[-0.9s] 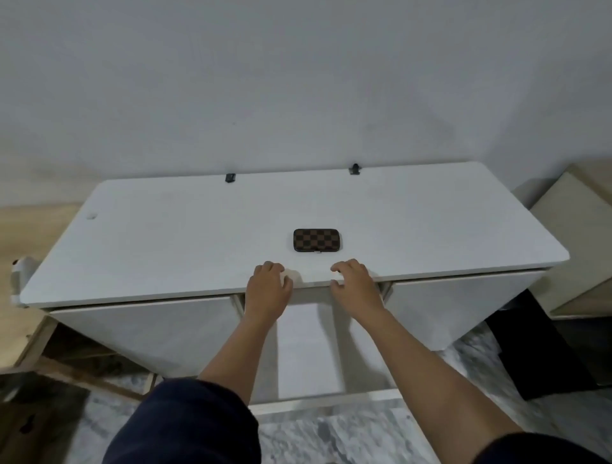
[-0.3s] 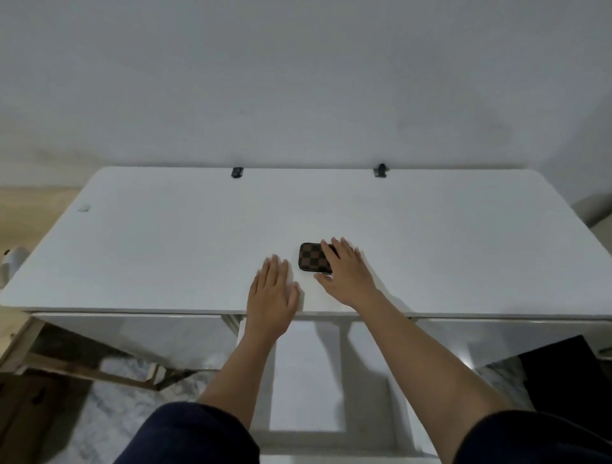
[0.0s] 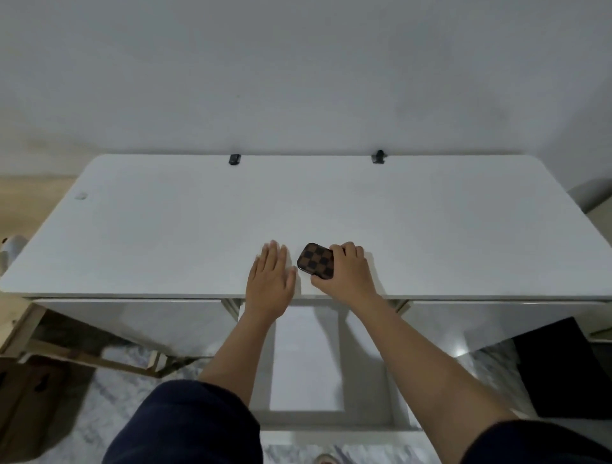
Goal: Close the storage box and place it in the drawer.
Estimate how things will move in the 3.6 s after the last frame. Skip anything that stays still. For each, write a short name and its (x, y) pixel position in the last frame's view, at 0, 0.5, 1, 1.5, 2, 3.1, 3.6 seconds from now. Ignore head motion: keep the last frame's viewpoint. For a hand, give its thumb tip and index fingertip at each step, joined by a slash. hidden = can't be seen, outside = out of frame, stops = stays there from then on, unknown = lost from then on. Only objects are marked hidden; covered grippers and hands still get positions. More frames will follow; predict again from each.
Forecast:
brown checkered storage box: (322, 262) (314, 356) (312, 351) (312, 350) (311, 358) (312, 344) hidden
white drawer: (330, 368) (330, 368) (330, 368) (330, 368) (330, 368) (320, 356) (318, 319)
left hand: (293, 265)/(281, 243) (289, 267)/(279, 244) (290, 268)/(280, 245) (291, 269)/(281, 245) (293, 297)/(283, 269) (262, 413)/(283, 381) (281, 318)/(285, 305)
right hand: (313, 275)/(331, 256) (315, 370)/(319, 338) (310, 365)/(315, 335) (308, 365)/(314, 332) (324, 363)/(328, 333) (336, 419)/(325, 395) (333, 315)/(327, 306)

